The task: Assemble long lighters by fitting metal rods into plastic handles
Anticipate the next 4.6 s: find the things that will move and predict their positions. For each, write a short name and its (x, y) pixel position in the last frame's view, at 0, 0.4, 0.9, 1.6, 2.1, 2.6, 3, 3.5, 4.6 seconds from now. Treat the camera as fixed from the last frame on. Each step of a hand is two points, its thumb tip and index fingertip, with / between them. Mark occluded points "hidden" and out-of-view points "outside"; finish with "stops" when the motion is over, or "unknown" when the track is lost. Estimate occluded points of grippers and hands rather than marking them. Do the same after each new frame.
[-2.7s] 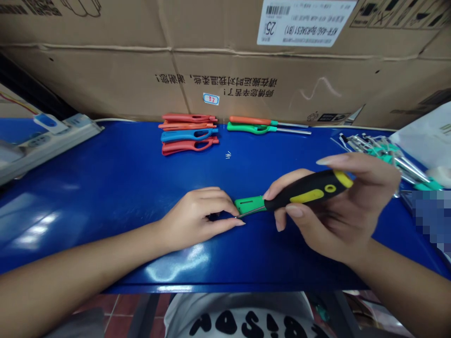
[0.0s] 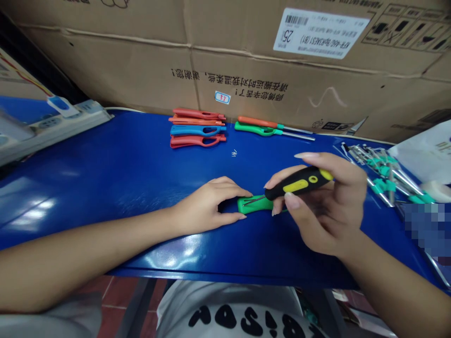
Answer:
black and yellow screwdriver: (292, 185) (273, 175) (279, 175) (302, 192) (294, 188) (295, 185) (299, 195) stops
green long lighter: (263, 203) (268, 205) (277, 208) (271, 208) (279, 206) (278, 206) (269, 209) (279, 206) (273, 206)
left hand: (247, 217)/(255, 199) (247, 218)/(255, 199) (252, 220)/(260, 206) (254, 221)/(248, 206) stops
right hand: (281, 205)/(308, 161) (256, 190)/(255, 149) (264, 185)/(273, 152) (278, 197)/(286, 167) (298, 191)/(279, 159) (291, 189)/(281, 144) (285, 205)/(273, 170) (304, 202)/(280, 164) (290, 196)/(276, 170)

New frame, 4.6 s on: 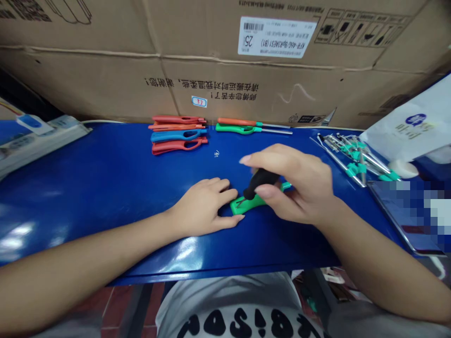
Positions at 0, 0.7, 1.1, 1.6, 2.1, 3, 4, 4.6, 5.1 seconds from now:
black and yellow screwdriver: (259, 182) (259, 182) (262, 178) (252, 180) (253, 178) (256, 182) (261, 192) (249, 175) (251, 186)
green long lighter: (256, 200) (255, 200) (259, 198) (258, 197) (258, 197) (254, 200) (244, 205) (250, 200) (253, 200)
right hand: (253, 186)/(238, 163) (248, 187)/(239, 166) (252, 179)/(244, 161) (255, 185)/(235, 159) (256, 181)/(239, 159) (252, 189)/(237, 164) (243, 199)/(238, 181) (253, 179)/(231, 155) (255, 190)/(236, 176)

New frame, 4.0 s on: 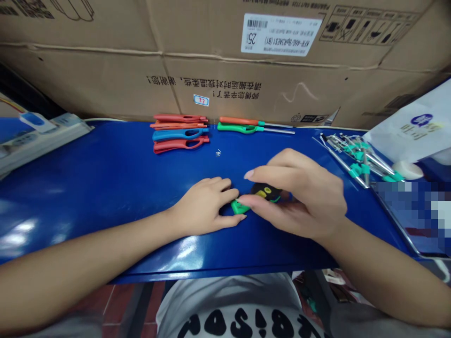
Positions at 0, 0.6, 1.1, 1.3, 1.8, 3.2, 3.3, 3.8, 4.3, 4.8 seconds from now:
black and yellow screwdriver: (264, 192) (251, 175) (253, 186) (256, 185) (250, 184) (256, 186) (252, 181) (251, 181) (250, 183) (255, 174)
green long lighter: (245, 205) (251, 200) (254, 200) (258, 197) (252, 200) (249, 201) (258, 196) (256, 197) (249, 201) (255, 198)
right hand: (245, 199)/(240, 181) (255, 179)/(233, 155) (257, 191)/(238, 176) (263, 187)/(241, 170) (252, 190)/(232, 167) (253, 194)/(234, 172) (262, 187)/(229, 164) (257, 187)/(230, 163) (250, 191)/(232, 169) (247, 183)/(237, 158)

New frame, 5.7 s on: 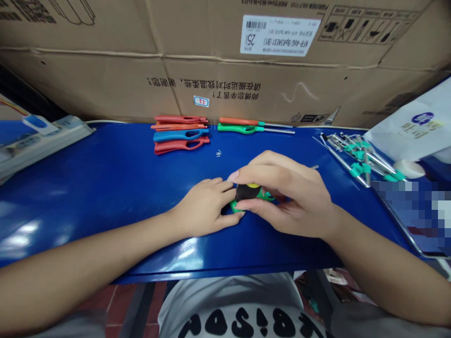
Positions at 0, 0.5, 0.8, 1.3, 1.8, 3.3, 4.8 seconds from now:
black and yellow screwdriver: (247, 192) hidden (305, 141) (328, 167) (340, 172) hidden hidden
green long lighter: (262, 196) (263, 191) (258, 197) (259, 196) (248, 163) (253, 124) (250, 125)
left hand: (241, 211)/(242, 198) (241, 214)/(231, 205) (227, 215)/(214, 206) (233, 206)/(236, 196) (220, 170)/(224, 160) (235, 128)/(239, 122) (233, 133)/(239, 122)
right hand: (240, 202)/(228, 185) (265, 163)/(271, 137) (294, 146)/(308, 135) (328, 179)/(316, 168) (336, 182)/(320, 172) (288, 170)/(286, 170) (287, 170)/(287, 170)

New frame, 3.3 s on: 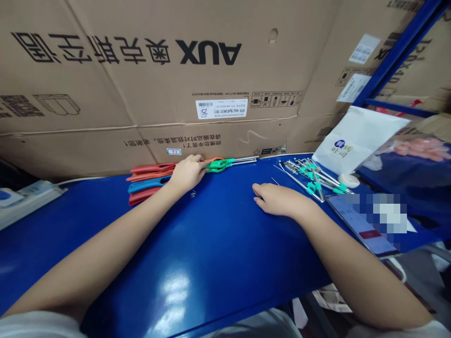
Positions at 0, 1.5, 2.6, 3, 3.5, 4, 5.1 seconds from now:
blue plastic handle half: (147, 186) (147, 186) (147, 186) (152, 185) (176, 199) (210, 230) (205, 223)
blue plastic handle half: (147, 183) (147, 183) (147, 183) (152, 183) (176, 196) (210, 227) (222, 260)
right hand: (256, 200)/(256, 199) (255, 200)/(257, 200) (256, 203)/(260, 203) (255, 203)/(260, 204) (235, 196)/(232, 185) (229, 241)/(233, 229) (239, 236)/(238, 239)

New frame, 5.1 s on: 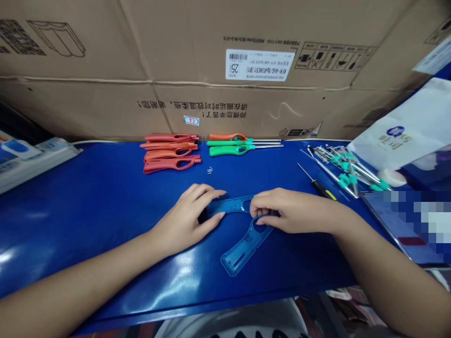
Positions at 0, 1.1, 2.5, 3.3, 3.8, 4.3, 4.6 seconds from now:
blue plastic handle half: (231, 204) (236, 201) (221, 188) stops
blue plastic handle half: (247, 246) (237, 226) (228, 209) stops
left hand: (223, 214)/(229, 196) (224, 226)/(236, 209) (221, 228)/(231, 213) (216, 214)/(217, 204) (211, 206)/(210, 198) (214, 196)/(216, 208) (215, 197)/(208, 213)
right hand: (260, 221)/(259, 224) (254, 209)/(252, 206) (314, 170)/(318, 168) (248, 195)/(248, 194) (251, 196)/(255, 193) (254, 198)/(255, 195) (254, 198)/(255, 196)

